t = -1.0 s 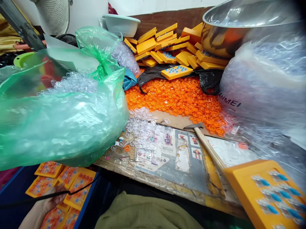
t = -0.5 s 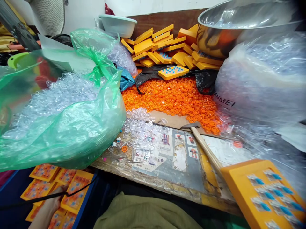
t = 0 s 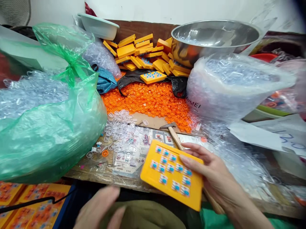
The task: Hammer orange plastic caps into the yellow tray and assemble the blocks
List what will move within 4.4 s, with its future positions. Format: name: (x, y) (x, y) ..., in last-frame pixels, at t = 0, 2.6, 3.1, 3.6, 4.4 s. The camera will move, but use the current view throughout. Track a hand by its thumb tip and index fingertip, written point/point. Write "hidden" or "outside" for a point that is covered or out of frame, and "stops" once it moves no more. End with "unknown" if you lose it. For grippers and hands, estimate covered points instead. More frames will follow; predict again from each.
yellow tray with blue switches: (173, 174) (166, 162) stops
hammer with wooden handle: (179, 144) hidden hidden (181, 162) (190, 160)
left hand: (116, 194)/(110, 174) (156, 146)/(162, 135) (156, 147)/(160, 132) (156, 145)/(157, 131) (167, 123)/(167, 122)

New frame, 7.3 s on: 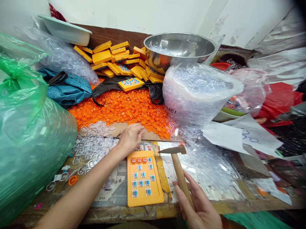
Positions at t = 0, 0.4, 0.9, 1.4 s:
left hand: (144, 133)/(145, 132) (148, 135)/(149, 134) (148, 160)/(153, 146) (151, 146)/(151, 139)

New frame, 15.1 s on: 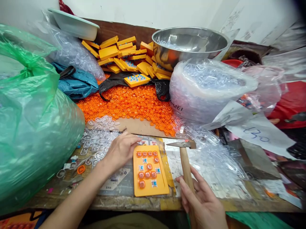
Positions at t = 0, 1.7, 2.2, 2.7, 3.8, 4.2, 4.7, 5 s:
yellow tray with blue switches: (149, 170) (149, 170) (149, 170) (149, 170) (150, 170) (149, 173) (151, 180) (152, 181)
hammer with wooden handle: (186, 168) hidden hidden (169, 177) (167, 155) stops
orange plastic cap: (139, 154) (139, 154) hidden hidden (139, 154) (141, 154) (142, 162) (142, 165)
orange plastic cap: (144, 154) (144, 154) hidden hidden (145, 154) (147, 155) (149, 161) (150, 164)
orange plastic cap: (150, 154) (150, 154) (150, 154) (150, 154) (151, 154) (152, 155) (156, 162) (158, 163)
orange plastic cap: (155, 153) (155, 153) (155, 153) (155, 153) (156, 153) (157, 156) (162, 162) (164, 163)
left hand: (135, 142)/(140, 142) (137, 166)/(147, 159) (135, 169)/(147, 151) (135, 167)/(146, 150) (142, 164)/(133, 149) (148, 159)/(144, 147) (142, 165)/(142, 151) (150, 171)/(144, 151)

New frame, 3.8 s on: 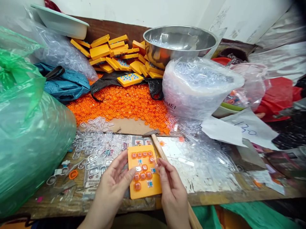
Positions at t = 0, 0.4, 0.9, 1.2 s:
yellow tray with blue switches: (144, 170) (143, 174) (145, 181) (146, 183)
orange plastic cap: (134, 155) (135, 155) (136, 163) (136, 166)
orange plastic cap: (140, 155) (141, 155) (143, 162) (144, 165)
orange plastic cap: (145, 154) (146, 155) (150, 162) (151, 163)
orange plastic cap: (150, 153) (151, 156) (156, 162) (158, 163)
left hand: (135, 166)/(127, 150) (142, 159)/(139, 148) (136, 167)/(136, 151) (143, 172)/(138, 152)
right hand: (164, 169)/(160, 161) (161, 170)/(161, 164) (151, 171)/(151, 167) (155, 177)/(150, 171)

